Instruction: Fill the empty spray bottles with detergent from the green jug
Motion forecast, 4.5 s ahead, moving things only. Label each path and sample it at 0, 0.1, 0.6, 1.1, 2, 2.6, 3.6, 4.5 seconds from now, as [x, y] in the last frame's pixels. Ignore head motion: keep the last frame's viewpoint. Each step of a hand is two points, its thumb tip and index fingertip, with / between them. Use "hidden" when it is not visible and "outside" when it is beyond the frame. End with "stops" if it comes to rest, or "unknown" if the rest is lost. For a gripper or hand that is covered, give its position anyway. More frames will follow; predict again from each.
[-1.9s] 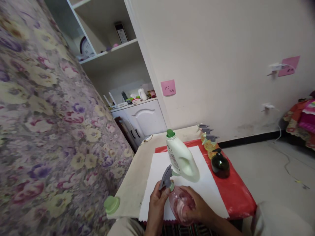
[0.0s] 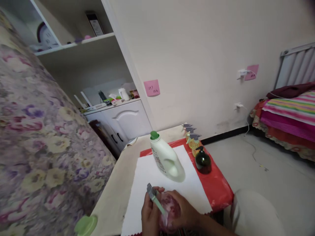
pink spray bottle with grey trigger: [168, 210] [169, 211] [171, 195] [172, 197] [188, 196] [213, 180] stops
left hand: [161, 195]/[159, 190] [160, 193]/[159, 189] [168, 193]/[160, 179] [175, 204]/[167, 184] [161, 196]/[159, 189] [162, 198]/[161, 191] [160, 200]/[161, 194] [155, 200]/[157, 191]
right hand: [170, 231]/[164, 195] [170, 231]/[164, 194] [171, 211]/[172, 183] [172, 208]/[173, 184] [187, 208]/[185, 180] [210, 187]/[215, 169] [215, 199]/[216, 188] unknown

